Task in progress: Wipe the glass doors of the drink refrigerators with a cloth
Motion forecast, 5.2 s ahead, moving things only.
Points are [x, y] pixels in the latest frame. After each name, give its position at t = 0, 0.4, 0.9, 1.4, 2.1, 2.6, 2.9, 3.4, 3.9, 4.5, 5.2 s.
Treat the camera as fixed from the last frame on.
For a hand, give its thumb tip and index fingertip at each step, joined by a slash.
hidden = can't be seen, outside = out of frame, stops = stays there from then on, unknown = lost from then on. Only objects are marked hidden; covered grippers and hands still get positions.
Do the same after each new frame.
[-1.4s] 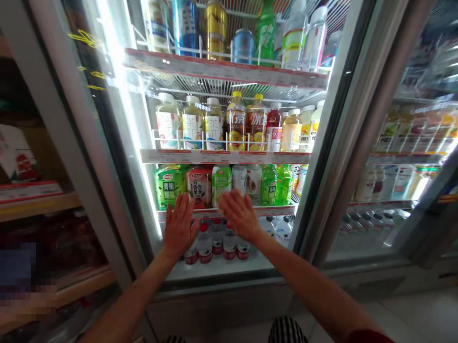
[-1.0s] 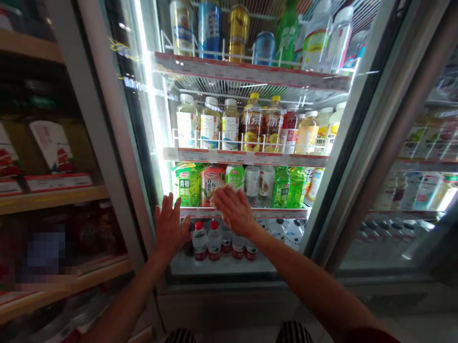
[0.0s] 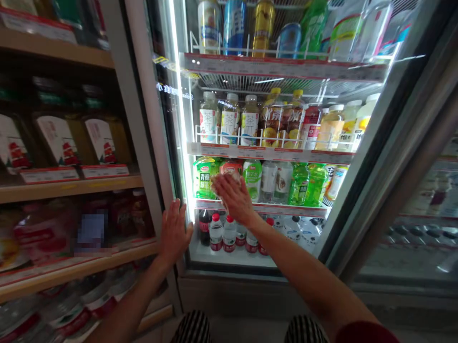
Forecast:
small white cloth: [223, 184] [281, 181] [311, 193] [291, 193] [329, 159] [283, 158] [347, 133] [281, 148] [259, 146] [196, 120] [262, 143]
left hand: [191, 223]/[186, 205] [228, 223]/[230, 206] [260, 208]/[267, 191] [250, 192]/[257, 177] [245, 175]/[246, 155] [244, 170]/[243, 150] [243, 169]/[244, 150] [232, 162]/[227, 141] [236, 160]/[232, 138] [220, 135]/[219, 117] [258, 155]/[264, 136]
right hand: [223, 204]/[214, 190] [273, 201]/[272, 185] [304, 201]/[312, 184] [293, 200]/[293, 185] [321, 169]/[334, 153] [291, 162]/[290, 142] [323, 147]/[343, 125] [278, 159]/[281, 138] [252, 157]/[256, 134] unknown

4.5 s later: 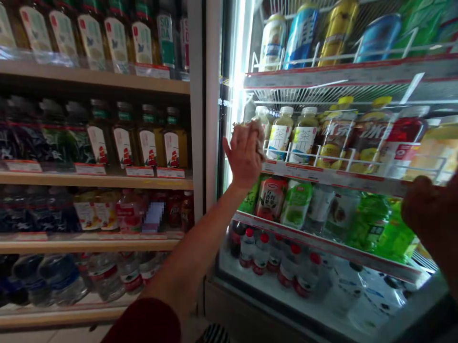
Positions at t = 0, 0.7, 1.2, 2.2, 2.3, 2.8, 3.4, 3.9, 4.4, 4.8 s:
small white cloth: [249, 133] [325, 164] [306, 147] [262, 111] [317, 145] [337, 158] [280, 114] [308, 140] [331, 163] [340, 163]
left hand: [271, 150]/[273, 131] [317, 178]/[330, 156] [302, 161]/[313, 141] [287, 139]/[284, 113] [308, 160]/[321, 136] [323, 165]/[340, 143] [308, 146]/[308, 118] [311, 157]/[322, 131] [312, 169]/[334, 150] [323, 170]/[353, 152]

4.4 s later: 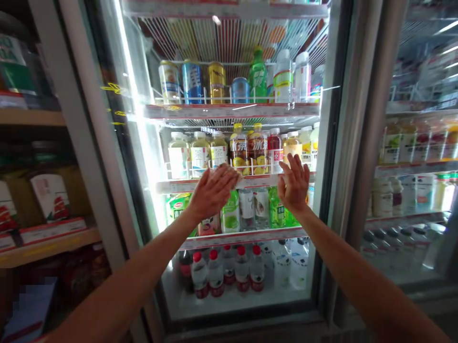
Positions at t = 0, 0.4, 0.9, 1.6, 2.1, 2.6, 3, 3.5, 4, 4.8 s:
small white cloth: [228, 176] [232, 175] [225, 148] [258, 180] [243, 154] [320, 141] [272, 157] [290, 131] [305, 121] [314, 168]
left hand: [218, 184]/[226, 167] [225, 182]/[235, 166] [232, 163]/[238, 146] [249, 181]/[263, 167] [233, 167]/[239, 147] [204, 174]/[197, 152] [203, 174]/[197, 152] [203, 174]/[196, 152] [203, 174]/[196, 152] [217, 203]/[216, 184]
right hand: [280, 178]/[279, 161] [280, 178]/[279, 161] [281, 178]/[279, 162] [282, 178]/[281, 162] [244, 179]/[239, 158] [298, 143]/[307, 125] [264, 168]/[262, 151] [272, 137]/[275, 118] [274, 133]/[279, 115] [289, 175]/[300, 157]

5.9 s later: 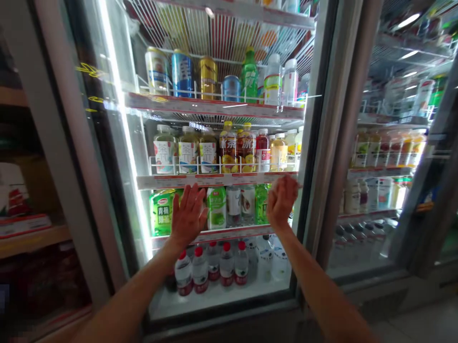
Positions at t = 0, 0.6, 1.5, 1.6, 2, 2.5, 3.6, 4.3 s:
small white cloth: [282, 190] [241, 205] [209, 228] [220, 200] [182, 210] [154, 251] [234, 212] [273, 202]
left hand: [206, 206]/[204, 189] [208, 216]/[205, 199] [171, 251]/[171, 232] [164, 252]/[162, 233] [145, 271]/[140, 250] [134, 273]/[124, 251] [203, 216]/[203, 197] unknown
right hand: [264, 196]/[271, 180] [248, 211]/[248, 196] [209, 240]/[195, 233] [207, 226]/[198, 211] [175, 240]/[161, 229] [157, 258]/[140, 253] [231, 218]/[224, 204] [265, 206]/[268, 191]

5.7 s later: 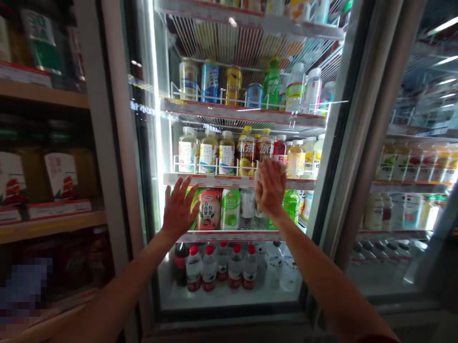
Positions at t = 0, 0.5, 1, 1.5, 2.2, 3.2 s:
small white cloth: [266, 175] [240, 167] [222, 176] [210, 168] [220, 160] [165, 102]
left hand: [200, 202]/[200, 185] [243, 186]/[244, 168] [213, 183]/[210, 167] [208, 180]/[209, 163] [208, 164]/[215, 146] [198, 126]/[193, 103]
right hand: [253, 184]/[254, 166] [247, 184]/[251, 159] [271, 178]/[272, 161] [271, 178]/[273, 161] [290, 153]/[295, 136] [290, 154]/[294, 138]

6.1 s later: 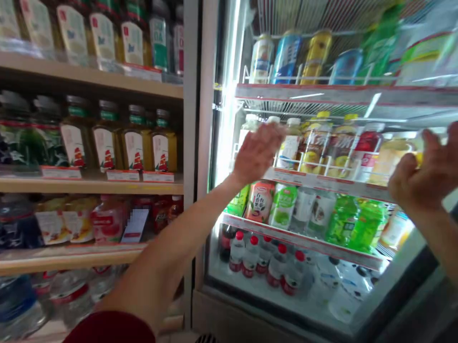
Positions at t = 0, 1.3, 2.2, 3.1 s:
small white cloth: [269, 134] [329, 145] [331, 104] outside
left hand: [269, 156]/[280, 136] [312, 154]/[335, 138] [326, 132]/[348, 109] [290, 138]/[294, 106]
right hand: [408, 147]/[426, 129] [407, 159]/[424, 133] [408, 159]/[425, 135] [443, 119]/outside

